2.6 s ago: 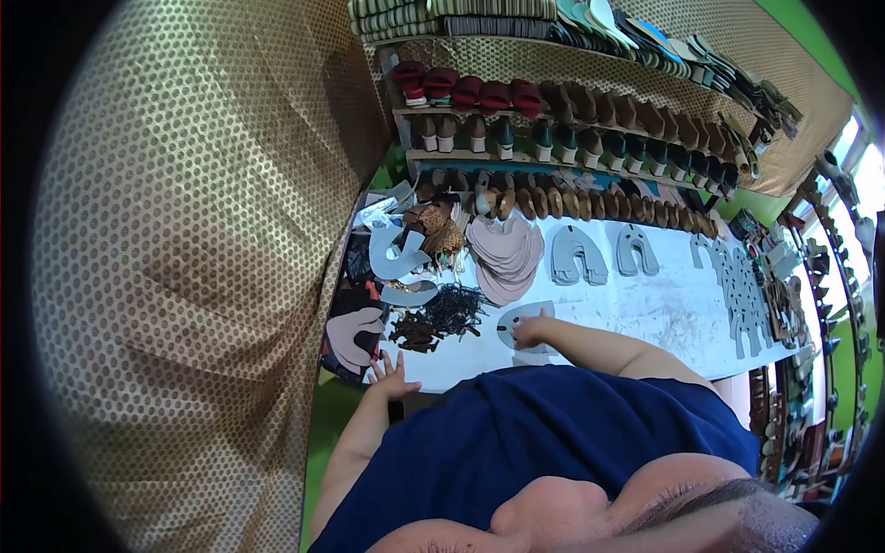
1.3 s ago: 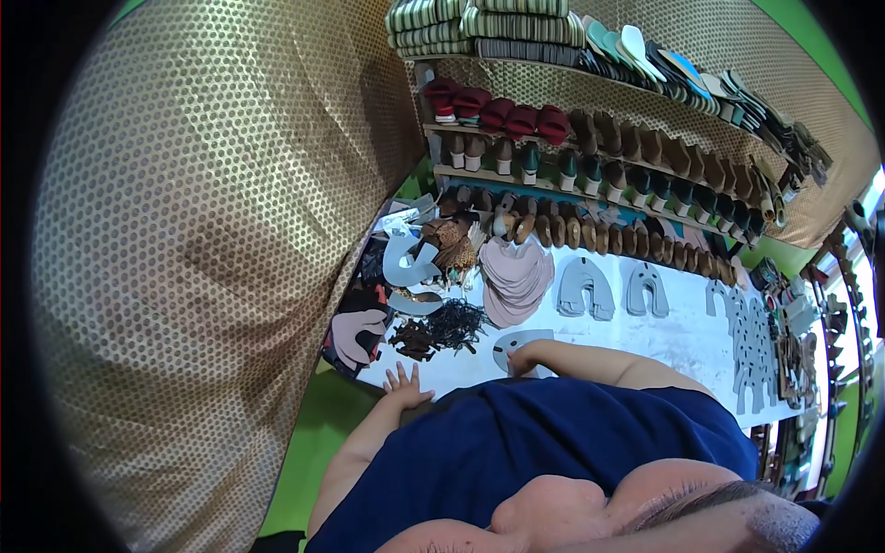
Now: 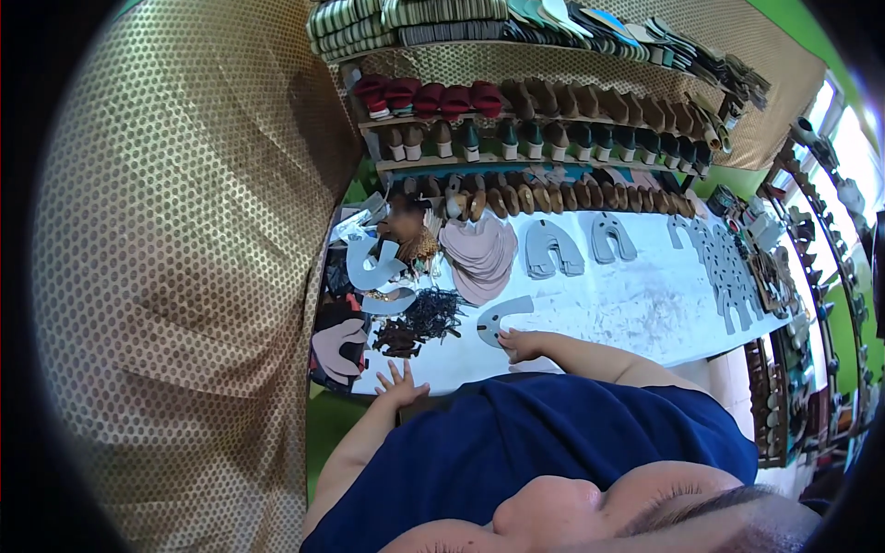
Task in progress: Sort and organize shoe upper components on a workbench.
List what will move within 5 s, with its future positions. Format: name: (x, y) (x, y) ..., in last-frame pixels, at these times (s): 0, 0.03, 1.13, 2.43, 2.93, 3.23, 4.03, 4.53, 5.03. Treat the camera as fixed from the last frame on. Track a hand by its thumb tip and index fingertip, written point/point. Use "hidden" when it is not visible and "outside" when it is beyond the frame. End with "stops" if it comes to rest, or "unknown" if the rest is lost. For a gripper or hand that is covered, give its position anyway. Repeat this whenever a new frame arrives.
left hand: (432, 388)/(404, 360) (433, 388)/(404, 361) (453, 393)/(408, 361) unknown
right hand: (511, 368)/(498, 339) (511, 368)/(498, 339) (506, 360)/(495, 349) (506, 351)/(490, 332) (506, 355)/(488, 333) (501, 355)/(491, 334) (503, 351)/(494, 330) (491, 346)/(492, 335) (502, 351)/(493, 329)

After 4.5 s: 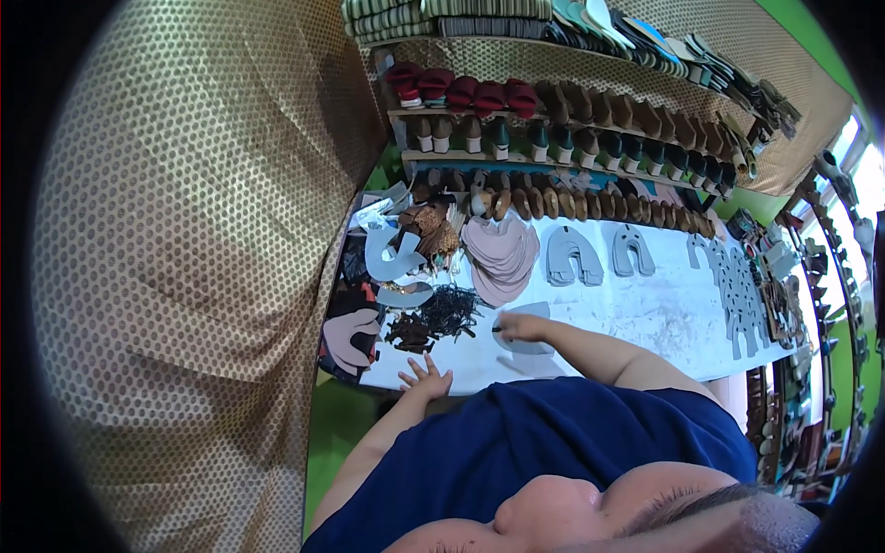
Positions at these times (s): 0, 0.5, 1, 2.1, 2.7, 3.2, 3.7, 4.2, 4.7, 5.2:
grey U-shaped shoe upper with black tabs: (507, 332) (507, 332) (507, 332) (507, 328) (537, 315) (598, 293) (655, 293) (635, 277) (620, 247) (622, 249)
right hand: (502, 348)/(504, 336) (512, 354)/(506, 331) (515, 347)/(515, 344) (504, 330)/(486, 317) (537, 309)/(536, 303) (613, 290)/(615, 283) (666, 293)/(666, 287) (638, 267)/(636, 265) (623, 234)/(623, 234) (613, 246)/(620, 229)

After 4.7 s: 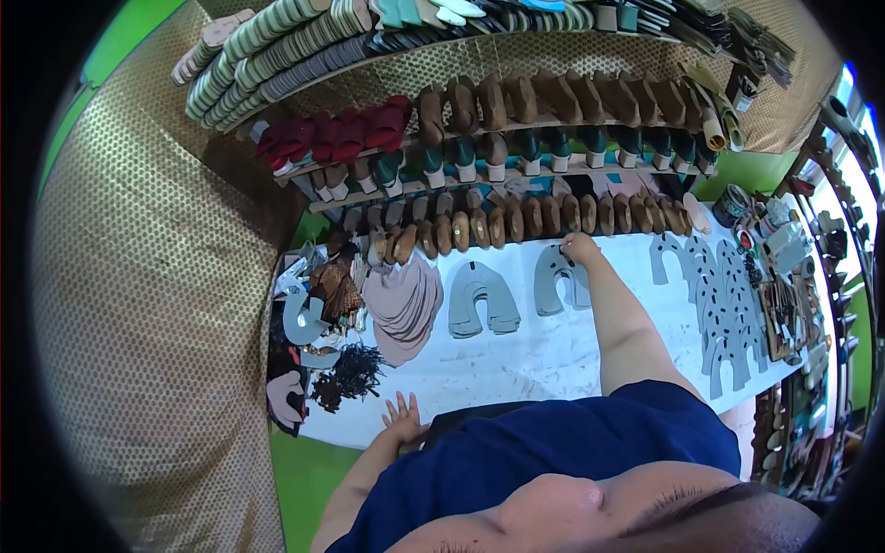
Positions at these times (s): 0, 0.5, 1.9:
right hand: (562, 251)/(565, 249) (547, 269)/(556, 245) (542, 279)/(554, 253)

